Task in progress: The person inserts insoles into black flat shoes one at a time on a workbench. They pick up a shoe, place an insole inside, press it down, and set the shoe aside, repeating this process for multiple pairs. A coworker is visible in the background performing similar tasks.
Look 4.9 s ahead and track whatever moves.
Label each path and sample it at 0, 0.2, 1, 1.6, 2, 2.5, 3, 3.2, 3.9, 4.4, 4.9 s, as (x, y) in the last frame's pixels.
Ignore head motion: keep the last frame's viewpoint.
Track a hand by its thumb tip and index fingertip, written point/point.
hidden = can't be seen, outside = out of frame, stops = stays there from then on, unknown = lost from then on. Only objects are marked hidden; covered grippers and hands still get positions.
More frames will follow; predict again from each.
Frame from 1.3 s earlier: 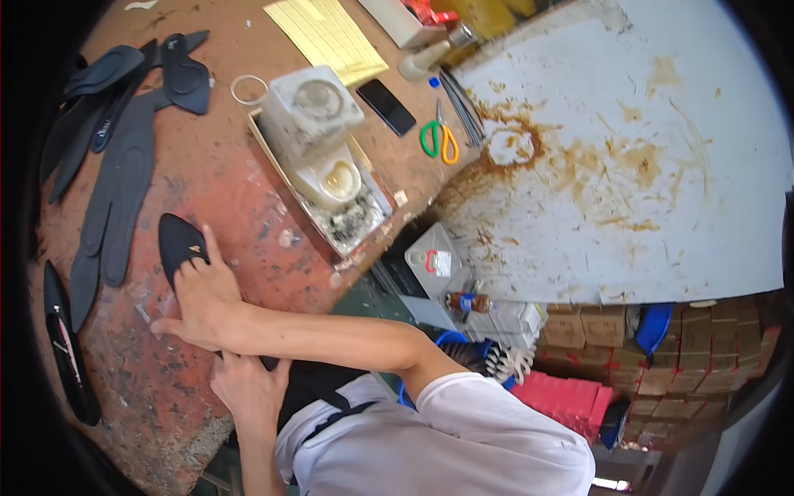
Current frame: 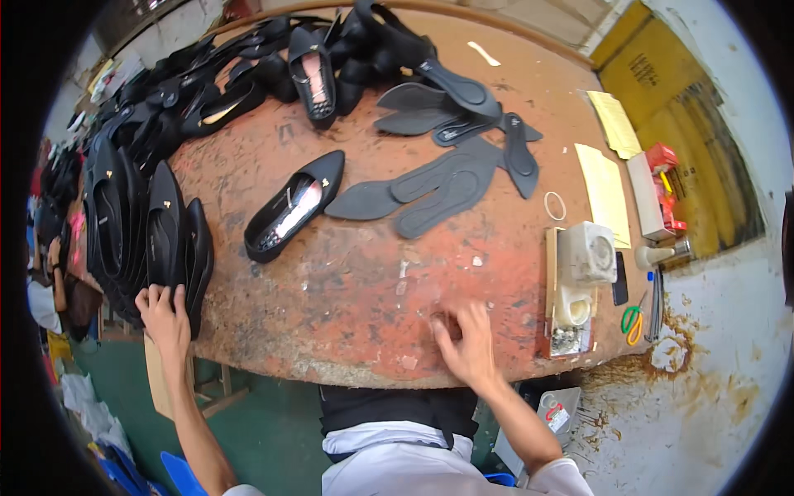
black pointed flat shoe: (166, 229) (148, 237) (159, 241) stops
black pointed flat shoe: (295, 206) (295, 206) (295, 206) (298, 196) (408, 350) (433, 361) (429, 361) (423, 363) (461, 309) (465, 306) (467, 294)
dark insole with white logo: (520, 155) (520, 155) (527, 230) (449, 338) (483, 376) (409, 368) (407, 364) (413, 365) (459, 338) (465, 316) hidden
dark insole with white logo: (474, 128) (474, 128) (483, 183) (472, 182) stops
left hand: (174, 288)/(165, 293) (171, 280)/(162, 287) (500, 240)/(500, 208) (288, 231)/(275, 219) (358, 377)/(360, 363) (391, 394)/(360, 351) (392, 394)/(372, 364) (391, 394)/(371, 366) (451, 407)/(452, 385) (470, 387)/(465, 348) (475, 395)/(464, 367)
right hand: (442, 322)/(448, 303) (505, 193)/(532, 182) (546, 264)/(546, 264) (466, 362)/(481, 335) (471, 400)/(489, 377) (418, 386)/(415, 373) (406, 382)/(405, 369) (424, 377)/(443, 347) (455, 363)/(460, 338) (421, 372)/(462, 320) (420, 331)/(466, 293)

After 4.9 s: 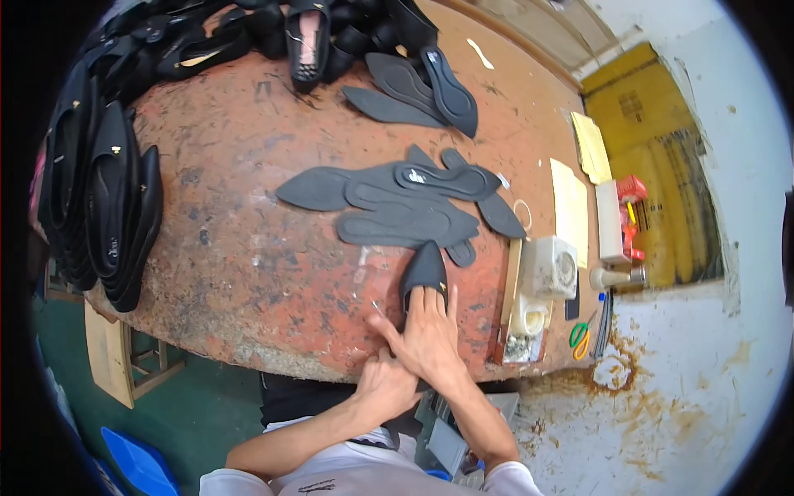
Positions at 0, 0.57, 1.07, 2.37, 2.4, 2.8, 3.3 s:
black pointed flat shoe: (424, 291) (377, 300) (103, 171) (100, 179) stops
black pointed flat shoe with tan interior: (208, 52) (208, 52) (208, 52) (329, 286) (347, 313) (374, 346) (367, 343)
dark insole with white logo: (407, 227) (407, 227) (391, 207) (450, 342) (448, 344) (361, 350) (355, 346)
left hand: (423, 395)/(411, 365) (381, 366)/(368, 343) (124, 241)/(114, 242) (275, 336)/(258, 321) (286, 353)/(276, 337) (334, 383)/(295, 340) (341, 383)/(312, 350)
right hand: (372, 325)/(422, 290) (395, 328)/(401, 288) (406, 231)/(411, 205) (435, 372)/(462, 349) (435, 374)/(460, 350) (379, 373)/(378, 356) (363, 368)/(360, 352)

